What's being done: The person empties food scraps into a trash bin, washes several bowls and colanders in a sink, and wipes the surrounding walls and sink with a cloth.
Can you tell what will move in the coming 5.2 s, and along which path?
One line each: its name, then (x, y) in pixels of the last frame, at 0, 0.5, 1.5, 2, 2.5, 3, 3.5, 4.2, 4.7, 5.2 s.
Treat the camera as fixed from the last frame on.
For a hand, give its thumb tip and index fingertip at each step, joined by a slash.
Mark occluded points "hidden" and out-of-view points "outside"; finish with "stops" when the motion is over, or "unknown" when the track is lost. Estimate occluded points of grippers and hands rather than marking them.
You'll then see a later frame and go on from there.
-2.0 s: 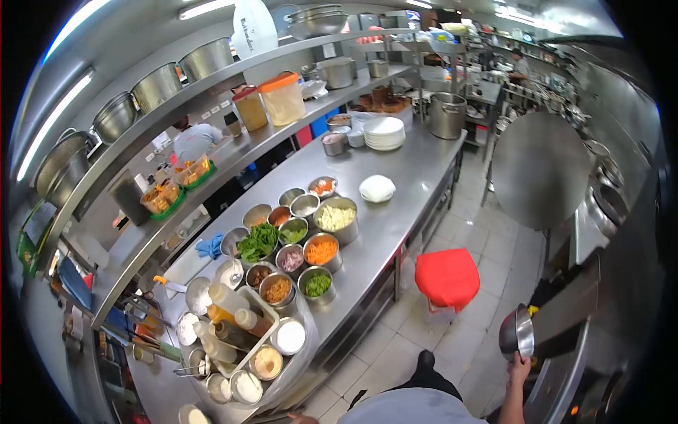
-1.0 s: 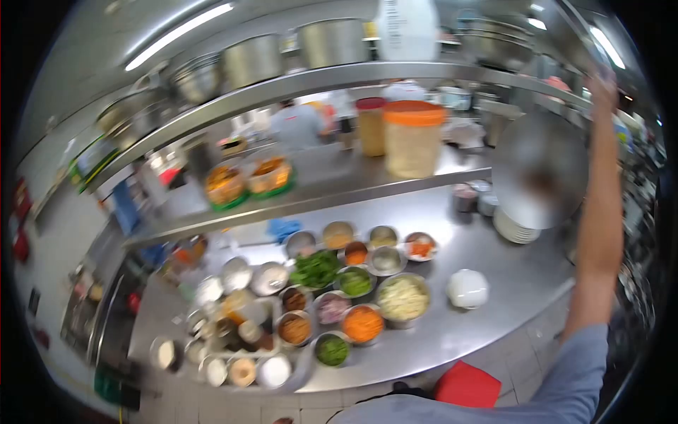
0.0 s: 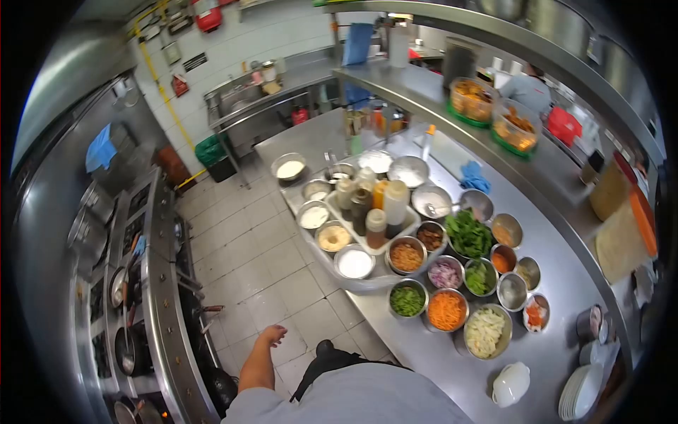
trash bin with green liner: (215, 158) (215, 158) (215, 158) (215, 158) (215, 158) (215, 158) (212, 150) (206, 162) (199, 143) (199, 143)
left hand: (287, 328)/(286, 328) (253, 341)/(254, 343) (192, 306)/(196, 310) (191, 247)/(193, 250) (187, 181)/(187, 183) (197, 162)/(197, 165) (201, 160)/(200, 162) (200, 189)/(200, 188) (209, 174)/(212, 175) (188, 152)/(189, 154)

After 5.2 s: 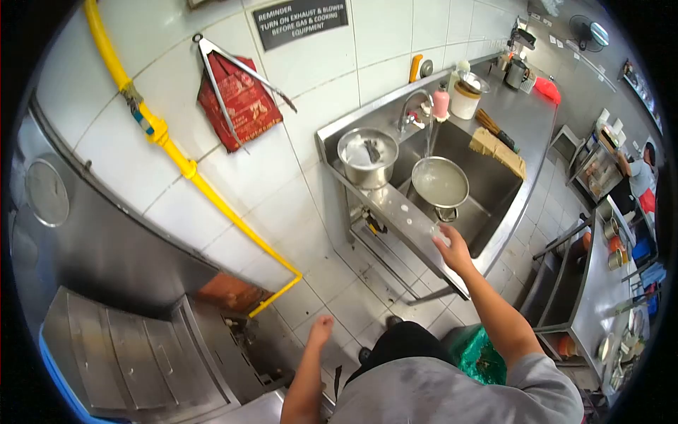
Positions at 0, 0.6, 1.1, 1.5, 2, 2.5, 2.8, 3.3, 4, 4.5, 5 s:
soapy sponge with dark scouring pad: (370, 152) (366, 148) (375, 138) (374, 138) (373, 133) (371, 127) (374, 129) (369, 83) (345, 68) (340, 75) (333, 68)
left hand: (333, 319)/(333, 319) (296, 293)/(297, 293) (326, 190)/(323, 181) (364, 133)/(361, 126) (353, 126)/(357, 123) (357, 122)/(354, 125) (366, 131)/(361, 122) (345, 146)/(340, 133) (307, 202)/(308, 199) (328, 147)/(326, 138) (337, 121)/(337, 110)
right hand: (432, 238)/(439, 224) (353, 163)/(361, 144) (381, 125)/(378, 124) (383, 127)/(380, 125) (386, 122)/(382, 119) (378, 117)/(372, 112) (373, 119)/(370, 117) (365, 80)/(376, 78) (347, 70)/(359, 58) (341, 81)/(350, 64) (336, 72)/(337, 60)

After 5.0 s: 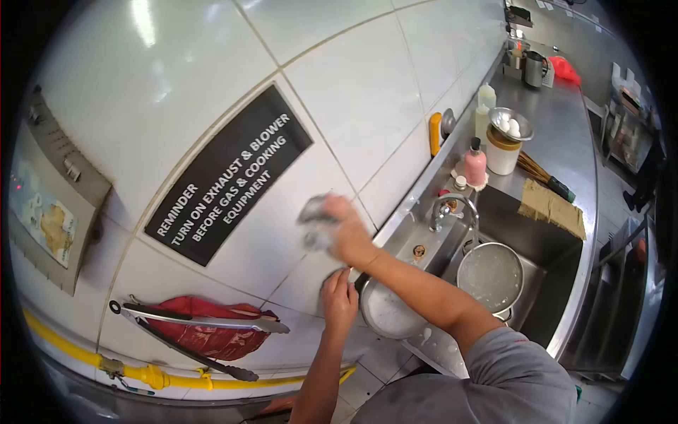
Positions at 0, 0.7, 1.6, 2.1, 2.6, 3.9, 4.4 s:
soapy sponge with dark scouring pad: (317, 222) (347, 188) (338, 196) (339, 195) (351, 187) (435, 143) (426, 140)
right hand: (324, 227)/(318, 207) (333, 205)/(342, 183) (335, 192)/(347, 177) (331, 192)/(346, 181) (349, 181)/(363, 164) (430, 142)/(445, 143) (420, 139)/(435, 133)

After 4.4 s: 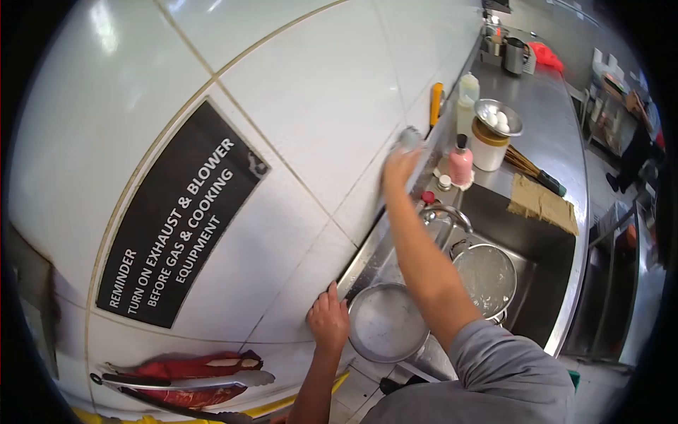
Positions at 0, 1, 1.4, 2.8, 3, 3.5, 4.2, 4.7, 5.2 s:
soapy sponge with dark scouring pad: (408, 142) (417, 124) (368, 206) (397, 215) (358, 257) (346, 277) (341, 321) (389, 261) (382, 279)
steel pot of soapy water: (388, 323) (388, 323) (388, 323) (384, 322) (390, 322) (358, 377) outside outside outside
left hand: (345, 302)/(334, 283) (344, 303)/(334, 284) (346, 300)/(335, 282) (365, 342)/(353, 336) (365, 340)/(362, 340) (330, 395)/(330, 389) outside outside outside
right hand: (401, 141)/(417, 133) (408, 122)/(423, 116) (369, 212)/(383, 187) (384, 225)/(413, 207) (361, 262)/(375, 235) (354, 289)/(348, 267) (337, 318)/(358, 304) (389, 267)/(393, 252) (377, 292)/(378, 273)

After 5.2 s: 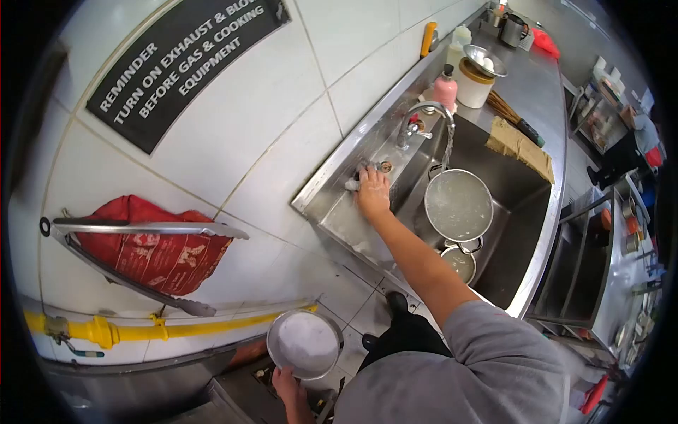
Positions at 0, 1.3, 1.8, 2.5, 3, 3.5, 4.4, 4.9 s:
soapy sponge with dark scouring pad: (363, 176) (371, 175) (339, 98) outside outside (355, 28) (325, 226) (363, 197)
steel pot of soapy water: (305, 343) (308, 331) (358, 247) (369, 203) stops
left hand: (289, 367)/(286, 359) (293, 354)/(291, 347) (329, 268)/(329, 265) (337, 215)/(333, 220) (326, 227)/(323, 225) (309, 316)/(315, 316) (326, 388)/(327, 387) (338, 396)/(339, 394)
right hand: (357, 190)/(361, 168) (370, 188)/(362, 174) (326, 100)/(350, 86) outside outside (337, 20)/(359, 12) (307, 222)/(315, 209) (363, 208)/(356, 186)

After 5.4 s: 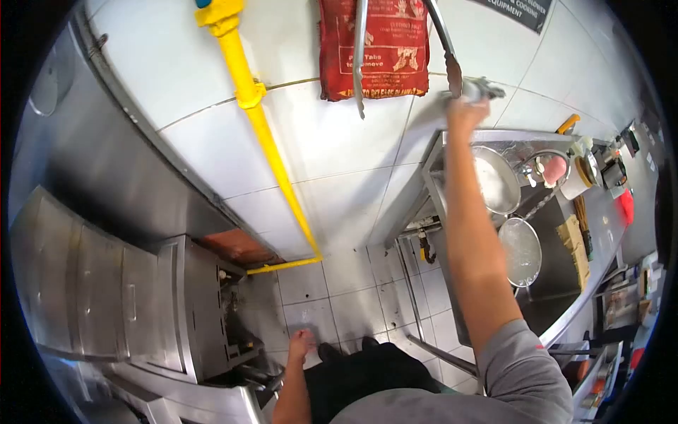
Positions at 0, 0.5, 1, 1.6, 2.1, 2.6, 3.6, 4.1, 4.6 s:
soapy sponge with dark scouring pad: (475, 92) (405, 139) (330, 209) (343, 205) (374, 211) (383, 168) (304, 273) (211, 179) (285, 229)
left hand: (307, 327)/(309, 329) (293, 303)/(296, 305) (284, 285)/(285, 286) (281, 289)/(281, 289) (287, 290)/(287, 291) (291, 290)/(291, 290) (314, 276)/(303, 267) (228, 177)/(196, 176) (285, 227)/(279, 216)
right hand: (458, 94)/(481, 93) (395, 148)/(406, 135) (338, 207)/(324, 201) (350, 201)/(339, 196) (365, 206)/(382, 201) (374, 173)/(388, 165) (316, 273)/(308, 264) (333, 264)/(327, 252) (358, 277)/(355, 274)

